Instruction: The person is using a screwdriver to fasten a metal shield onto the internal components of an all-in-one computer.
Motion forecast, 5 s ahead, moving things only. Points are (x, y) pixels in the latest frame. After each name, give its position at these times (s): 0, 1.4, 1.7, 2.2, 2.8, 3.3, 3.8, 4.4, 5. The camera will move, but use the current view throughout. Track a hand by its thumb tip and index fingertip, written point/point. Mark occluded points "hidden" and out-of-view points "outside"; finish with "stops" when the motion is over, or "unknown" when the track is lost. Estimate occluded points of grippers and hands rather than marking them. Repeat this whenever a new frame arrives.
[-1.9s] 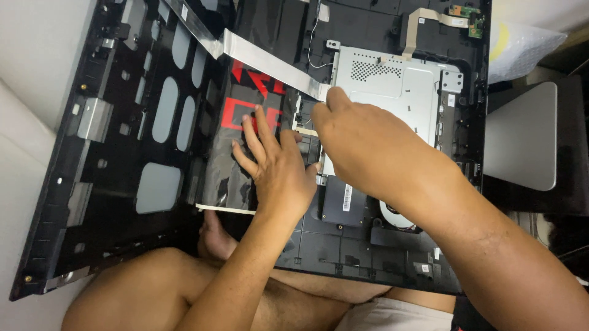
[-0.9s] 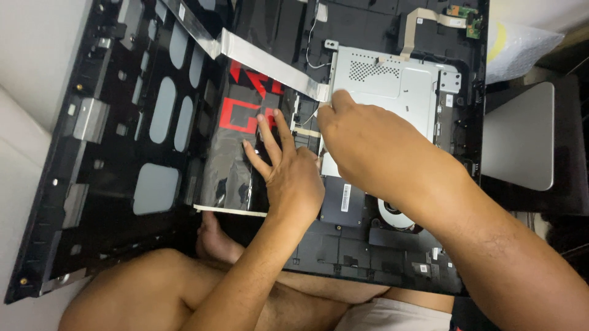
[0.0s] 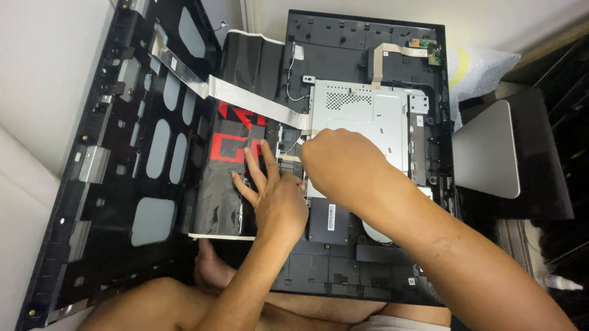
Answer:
left hand: (302, 188)/(296, 187) (302, 187)/(295, 187) (302, 188)/(296, 188) (302, 189)/(296, 188) (301, 189)/(295, 189) (300, 189)/(295, 186) (298, 189)/(295, 187) (299, 191)/(295, 187) (293, 191)/(290, 170)
right hand: (326, 164)/(325, 168) (332, 169)/(325, 173) (329, 171)/(327, 180) (329, 173)/(323, 180) (327, 177)/(317, 177) (327, 175)/(316, 174) (322, 176)/(315, 177) (319, 173)/(314, 174) (322, 170)/(312, 175)

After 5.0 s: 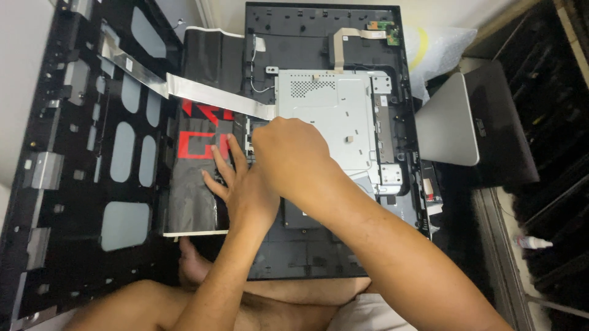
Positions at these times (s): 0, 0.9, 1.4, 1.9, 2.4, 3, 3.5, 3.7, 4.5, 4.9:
black and grey screwdriver: hidden (452, 216) (488, 224) (450, 184) (413, 176) (414, 178) (415, 180) (417, 179) (432, 188) (504, 211)
left hand: (266, 182)/(262, 162) (274, 176)/(271, 155) (327, 194)/(336, 168) (331, 194)/(335, 164) (331, 192)/(333, 162) (326, 191)/(332, 163) (323, 190)/(330, 164) (324, 190)/(331, 164) (323, 189)/(332, 164) (326, 187)/(323, 163)
right hand: (287, 157)/(278, 163) (441, 226)/(442, 203) (493, 224)/(508, 226) (444, 182)/(458, 176) (407, 179)/(407, 179) (413, 182)/(407, 179) (408, 183)/(409, 185) (407, 180)/(408, 182) (420, 185)/(421, 183) (486, 194)/(483, 194)

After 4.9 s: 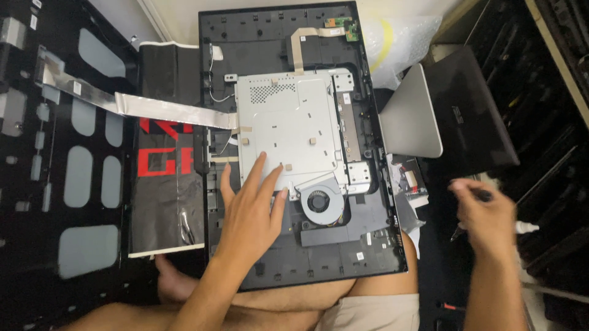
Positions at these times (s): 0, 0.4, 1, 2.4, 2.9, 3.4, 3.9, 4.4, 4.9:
black and grey screwdriver: (477, 199) (420, 271) (325, 268) (375, 219) (371, 213) (364, 213) (406, 178) (392, 182) (390, 184)
small metal screw: hidden (367, 244) (286, 212) (304, 218) (302, 216) (294, 212) (335, 197) hidden hidden
left hand: (284, 191)/(281, 167) (312, 230)/(316, 236) (288, 216)/(296, 219) (296, 216)/(307, 222) (298, 216)/(307, 224) (293, 210)/(300, 213) (335, 203)/(326, 202) (351, 191)/(347, 188) (345, 202)/(344, 178)
right hand: (458, 183)/(455, 182) (359, 245)/(373, 228) (298, 220)/(305, 206) (379, 208)/(446, 179) (372, 208)/(430, 172) (361, 210)/(407, 204) (398, 172)/(447, 148) (386, 180)/(408, 166) (391, 181)/(410, 168)

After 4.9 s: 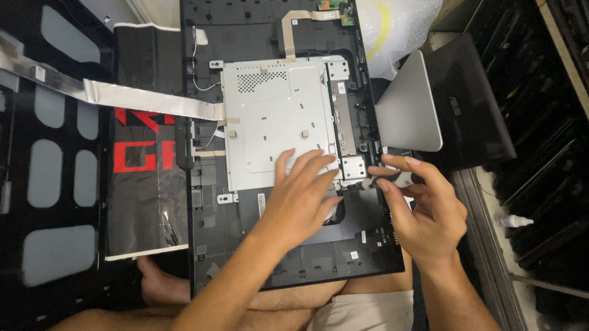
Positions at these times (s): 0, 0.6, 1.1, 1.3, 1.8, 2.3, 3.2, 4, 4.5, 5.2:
black and grey screwdriver: (387, 181) (371, 175) (359, 177) (350, 177) (344, 175) (342, 177) (346, 177) (346, 177) (346, 178) hidden
left hand: (338, 200)/(337, 174) (276, 209)/(269, 178) (267, 204)/(260, 179) (268, 202)/(261, 179) (268, 201)/(260, 179) (266, 200)/(260, 180) (268, 199)/(262, 179) (267, 199)/(262, 179) (267, 200)/(260, 181) (261, 196)/(260, 180)
right hand: (387, 178)/(408, 164) (367, 174)/(384, 150) (360, 186)/(360, 170) (352, 180)/(373, 180) (340, 175)/(370, 163) (357, 173)/(358, 171) (359, 168)/(369, 176) (354, 167)/(369, 172) (369, 176)/(365, 178) (359, 179)/(363, 177)

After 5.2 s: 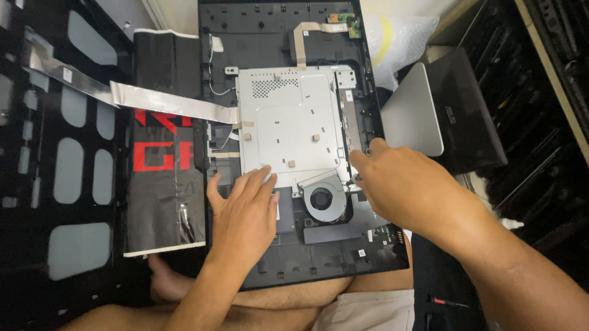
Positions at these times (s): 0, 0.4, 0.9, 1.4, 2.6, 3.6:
right hand: (370, 179)/(373, 177) (371, 180)/(373, 183) (371, 176)/(378, 187) (373, 179)/(375, 183) (370, 180)/(374, 189) (368, 179)/(376, 189)

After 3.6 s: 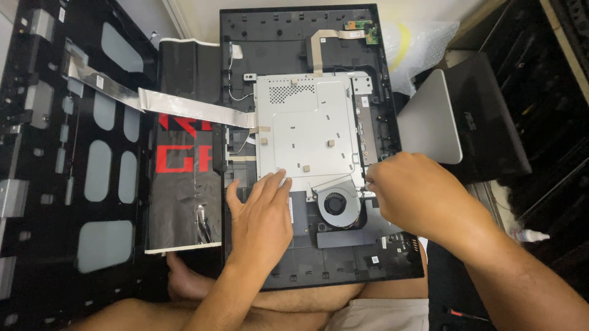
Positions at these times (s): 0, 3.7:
left hand: (281, 202)/(289, 182) (337, 130)/(326, 96)
right hand: (384, 186)/(391, 196) (456, 224)/(453, 226)

